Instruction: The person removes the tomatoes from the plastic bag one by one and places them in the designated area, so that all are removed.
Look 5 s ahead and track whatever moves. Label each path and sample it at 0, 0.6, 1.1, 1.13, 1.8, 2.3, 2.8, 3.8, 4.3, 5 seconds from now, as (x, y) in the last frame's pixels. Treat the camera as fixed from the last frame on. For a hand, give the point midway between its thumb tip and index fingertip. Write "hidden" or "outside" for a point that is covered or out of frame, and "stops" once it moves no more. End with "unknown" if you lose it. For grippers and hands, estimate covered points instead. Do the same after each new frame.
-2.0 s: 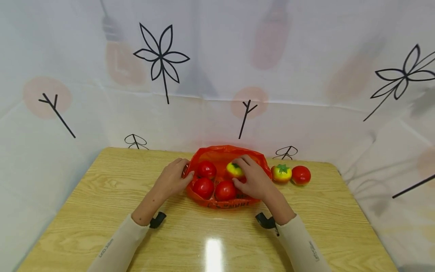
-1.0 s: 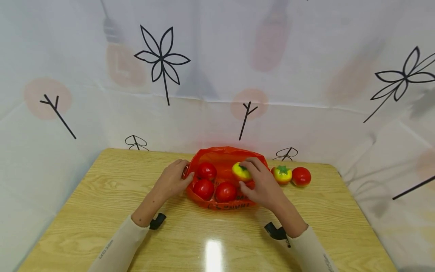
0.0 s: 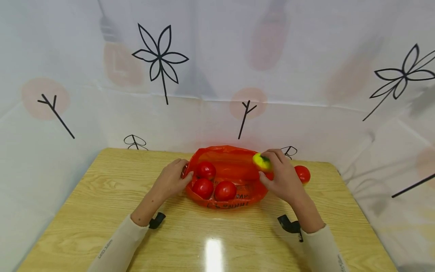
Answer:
yellow-red tomato with green top: (263, 162) (276, 160) (287, 159) (287, 159) (297, 160) (305, 163) (315, 164) (323, 172) (322, 175) (321, 176)
right hand: (268, 165) (281, 162) (292, 161) (292, 161) (301, 162) (309, 163) (318, 164) (325, 173) stops

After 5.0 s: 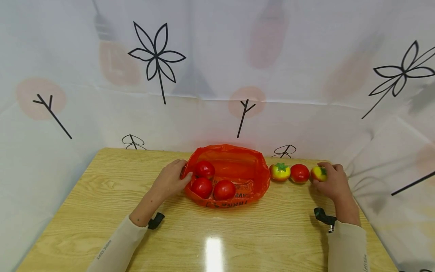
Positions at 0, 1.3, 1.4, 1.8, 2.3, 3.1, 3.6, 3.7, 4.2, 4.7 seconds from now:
right hand: (324, 174) (324, 164) (324, 163) (318, 159) (304, 158) (285, 160) (277, 163) (275, 164) (265, 166) (254, 171)

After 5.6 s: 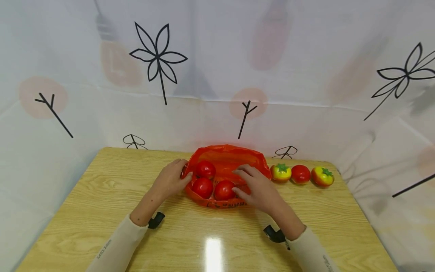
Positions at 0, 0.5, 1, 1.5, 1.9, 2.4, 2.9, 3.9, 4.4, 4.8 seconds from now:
red tomato: (224, 190) (224, 190) (224, 190) (224, 190) (224, 190) (224, 190) (225, 189) (230, 185) (234, 187) (237, 186)
right hand: (239, 183) (230, 190) (226, 188) (224, 189) (223, 190) (223, 191) (225, 189) (229, 184) (234, 186) (236, 185)

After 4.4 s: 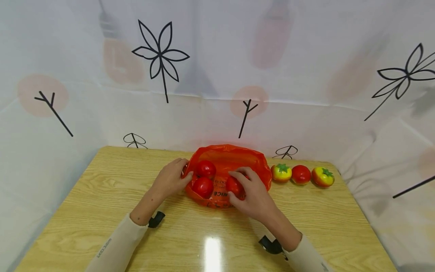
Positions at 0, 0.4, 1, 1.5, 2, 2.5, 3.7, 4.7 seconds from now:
red tomato: (235, 186) (238, 185) (244, 187) (252, 188) (260, 191) (269, 192) (287, 186) (285, 189)
right hand: (235, 185) (238, 184) (244, 186) (252, 188) (261, 190) (268, 191) (289, 184) (288, 187)

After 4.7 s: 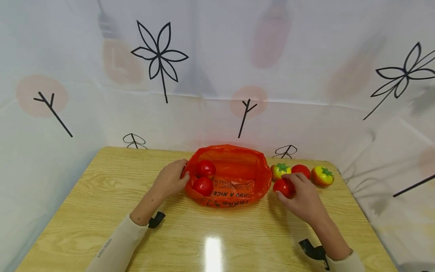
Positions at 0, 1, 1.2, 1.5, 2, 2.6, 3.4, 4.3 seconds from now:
right hand: (288, 186) (284, 190) (284, 191) (284, 190) (285, 189) (279, 184) (261, 183) (247, 183)

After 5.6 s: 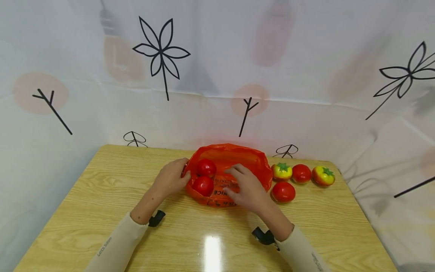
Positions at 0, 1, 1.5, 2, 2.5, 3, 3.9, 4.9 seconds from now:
red tomato: (203, 186) (203, 186) (203, 186) (202, 185) (202, 185) (202, 185) (206, 187) (220, 187)
right hand: (230, 183) (216, 185) (210, 184) (204, 186) (202, 187) (203, 187) (207, 188) (221, 188)

